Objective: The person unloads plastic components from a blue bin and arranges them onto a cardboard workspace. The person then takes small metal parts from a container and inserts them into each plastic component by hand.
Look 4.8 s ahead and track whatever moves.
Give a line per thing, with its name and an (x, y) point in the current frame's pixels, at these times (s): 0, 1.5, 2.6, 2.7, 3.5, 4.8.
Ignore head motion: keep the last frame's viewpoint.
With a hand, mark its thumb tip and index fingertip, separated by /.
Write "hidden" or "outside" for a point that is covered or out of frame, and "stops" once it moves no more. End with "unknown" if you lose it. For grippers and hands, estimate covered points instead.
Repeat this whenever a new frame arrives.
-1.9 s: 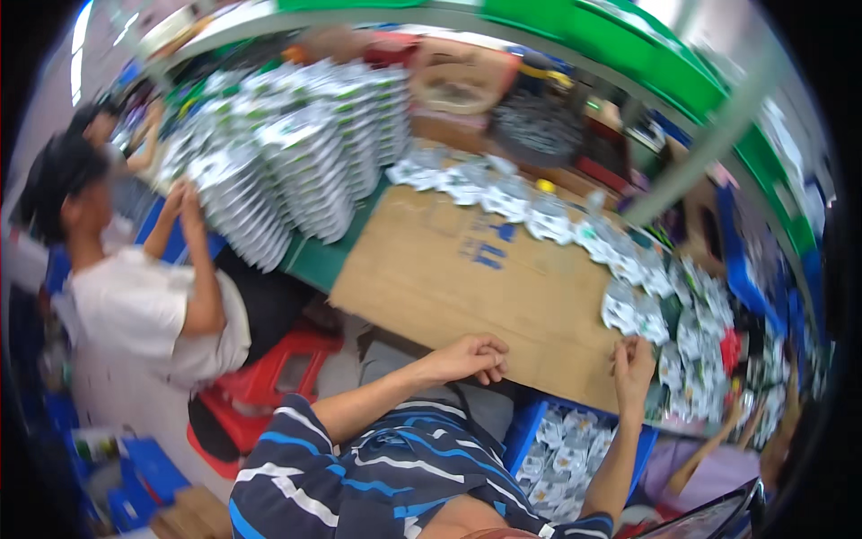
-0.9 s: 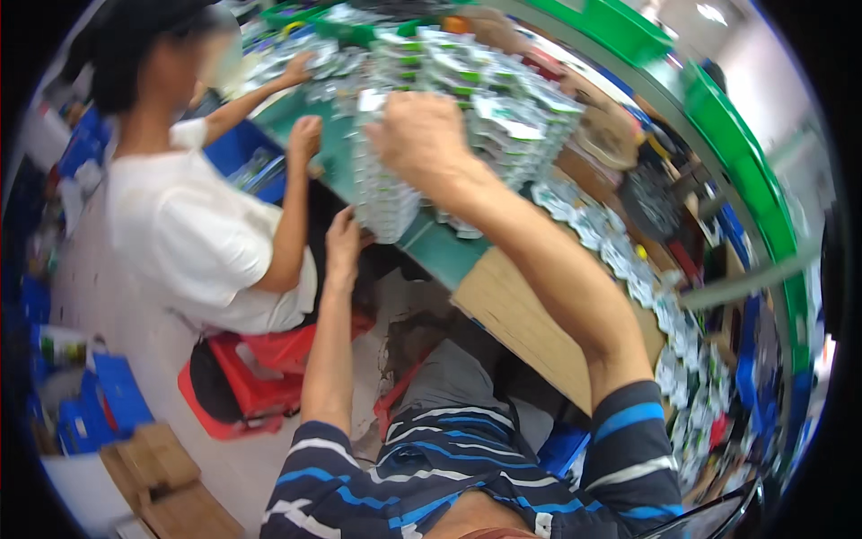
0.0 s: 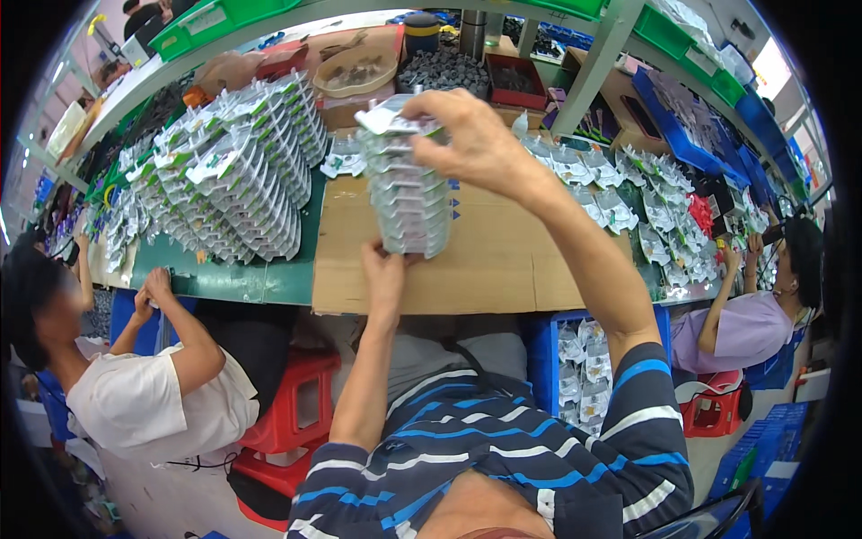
stack of white plastic shells: (407, 182) (509, 205) (503, 194) stops
white plastic shell with green piece: hidden hidden (390, 163) (392, 164) (389, 191) (389, 191)
white plastic shell with green piece: hidden hidden hidden hidden (444, 163) (335, 213)
white plastic shell with green piece: hidden hidden (503, 174) (503, 174) (506, 177) (626, 264)
left hand: (399, 247)/(384, 236) (482, 238)/(477, 237) (401, 163)/(397, 166) (402, 164)/(398, 166) (366, 208)/(364, 209) (306, 227)/(304, 220)
right hand: (417, 139)/(413, 114) (526, 209)/(518, 191) (546, 207)/(544, 194) (541, 206)/(538, 194) (529, 194)/(534, 192) (647, 272)/(651, 261)

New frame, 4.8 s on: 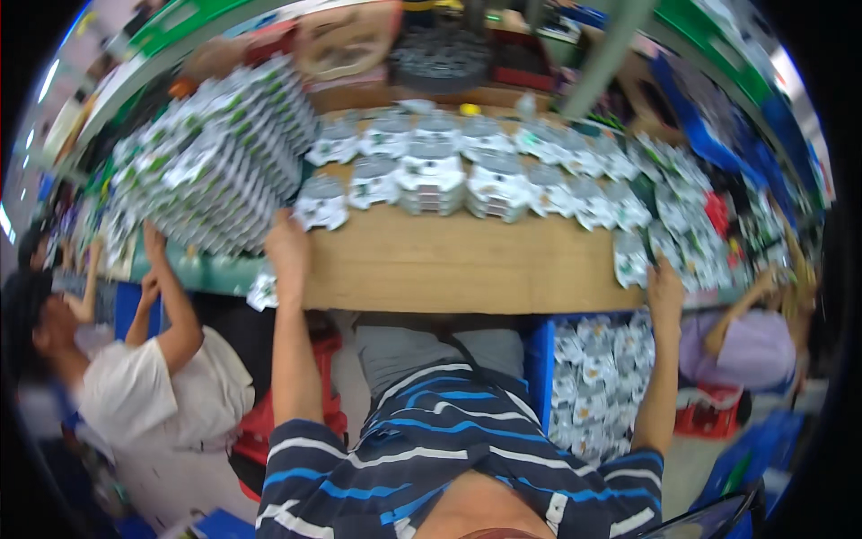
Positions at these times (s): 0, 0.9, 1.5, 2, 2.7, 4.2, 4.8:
white plastic shell with orange piece: (497, 175) (524, 211) (592, 253) (599, 262) stops
white plastic shell: hidden (418, 165) (427, 194) (501, 254) (548, 259) stops
white plastic shell with green piece: (264, 290) (264, 290) (264, 290) (264, 290) (264, 290) (280, 283) (317, 253)
left hand: (291, 218)/(289, 211) (382, 187)/(382, 182) (403, 218)/(398, 222) (462, 272)/(458, 263) (406, 196)/(400, 192) (260, 297)/(259, 289) (298, 271)/(282, 257)
right hand: (652, 268)/(658, 257) (565, 226)/(562, 213) (577, 260)/(580, 247) (537, 268)/(538, 260) (543, 210)/(549, 202) (398, 293)/(387, 263) (445, 280)/(450, 248)

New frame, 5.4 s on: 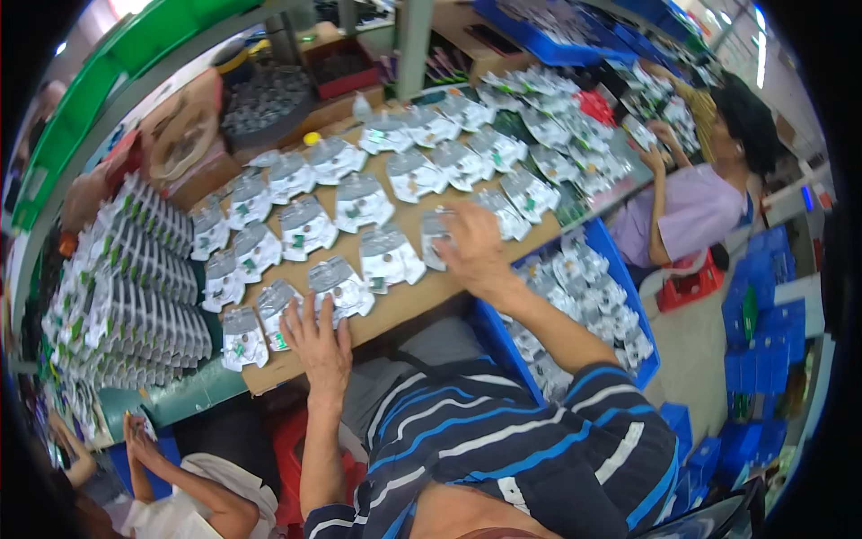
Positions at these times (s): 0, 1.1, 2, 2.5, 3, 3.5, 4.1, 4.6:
handful of gray-capped metal pins: hidden hidden (288, 68) (276, 154) (322, 205) (348, 209) (382, 213) (403, 215)
left hand: (342, 322)/(328, 298) (348, 337)/(354, 323) (314, 298)/(326, 280) (249, 152)/(270, 139) (307, 186)/(319, 173) (313, 186)/(330, 170) (365, 189)/(380, 178) (387, 190)/(402, 179)
right hand: (440, 243)/(444, 218) (269, 101)/(270, 84) (279, 64)/(283, 64) (264, 132)/(266, 126) (315, 185)/(314, 174) (320, 190)/(325, 184) (486, 113)/(482, 117) (471, 121)/(474, 120)

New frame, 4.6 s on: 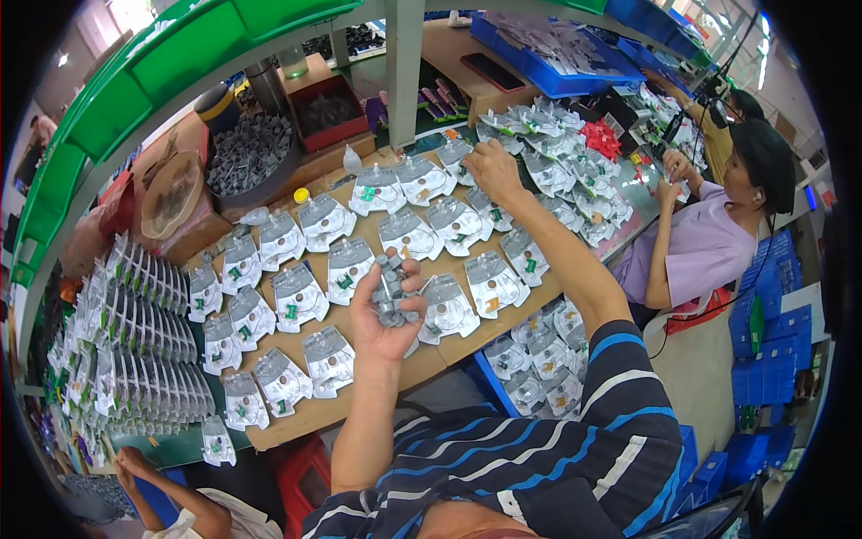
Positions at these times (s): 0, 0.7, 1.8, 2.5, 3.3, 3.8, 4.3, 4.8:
handful of gray-capped metal pins: (392, 292) (384, 295) (438, 308) (438, 313) (433, 318) (471, 356) (462, 347) (448, 334)
left hand: (374, 267)/(390, 252) (364, 272)/(375, 254) (427, 281)/(446, 269) (428, 279)/(453, 278) (434, 294)/(450, 288) (476, 335)/(489, 325) (463, 330)/(478, 314) (448, 307)/(467, 309)
right hand: (466, 165)/(469, 163) (458, 158)/(465, 155) (511, 206)/(511, 204) (472, 224)/(468, 202) (490, 259)/(486, 251) (543, 254)/(543, 248) (532, 257)/(533, 249) (474, 315)/(461, 299)

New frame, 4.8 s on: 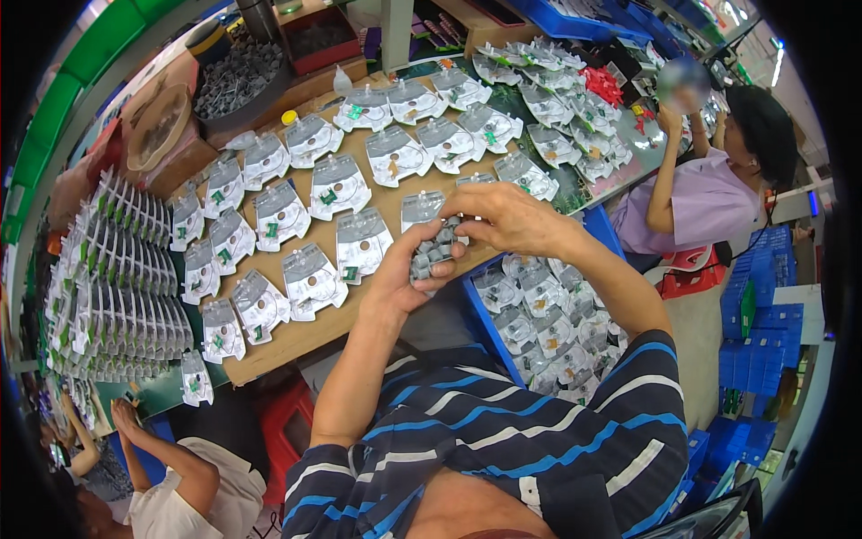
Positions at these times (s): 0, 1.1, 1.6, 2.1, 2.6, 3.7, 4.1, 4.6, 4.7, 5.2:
handful of gray-capped metal pins: (434, 252) (450, 266) (439, 271) (440, 259) (423, 254) (408, 249) (402, 245) stops
left hand: (434, 222)/(455, 227) (455, 232)/(478, 236) (430, 228)/(463, 242) (431, 215)/(456, 233) (420, 220)/(437, 225) (399, 216)/(436, 210) (389, 207)/(422, 210) (388, 205)/(418, 212) (389, 202)/(419, 207) (381, 203)/(409, 210)
right hand: (462, 230)/(448, 214) (501, 203)/(501, 199) (489, 208)/(496, 206) (445, 237)/(435, 207) (435, 213)/(419, 204) (458, 145)/(464, 145) (419, 181)/(418, 174) (408, 221)/(405, 209) (410, 220)/(405, 204) (429, 96)/(430, 91)

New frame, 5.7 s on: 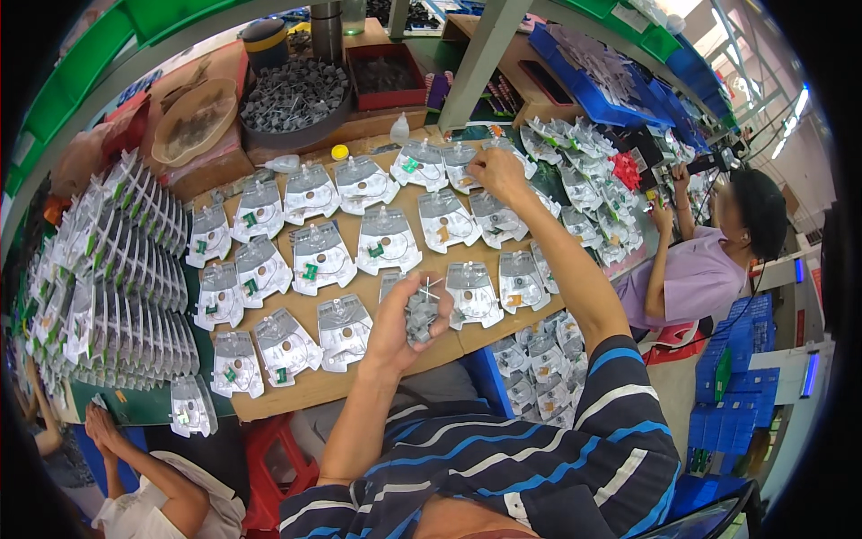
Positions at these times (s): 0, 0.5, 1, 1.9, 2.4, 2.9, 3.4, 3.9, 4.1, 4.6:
handful of gray-capped metal pins: (422, 314) (422, 314) (415, 307) (411, 322) (415, 321) (420, 326) (413, 327) (430, 343) (441, 344) (452, 358)
left hand: (410, 272)/(439, 279) (407, 270)/(444, 266) (404, 269)/(434, 267) (394, 278)/(434, 274) (398, 279)/(431, 280) (421, 290)/(446, 285) (416, 296)/(436, 282) (429, 310)/(444, 292) (444, 311)/(461, 304) (456, 327)/(470, 322)
right hand: (471, 170)/(473, 167) (438, 278)/(436, 282) (452, 170)/(453, 166) (425, 157)/(436, 155) (430, 285)/(428, 276) (466, 216)/(467, 212) (455, 221)/(461, 218) (456, 312)/(453, 315) (488, 290)/(484, 290) (478, 333)/(475, 336)

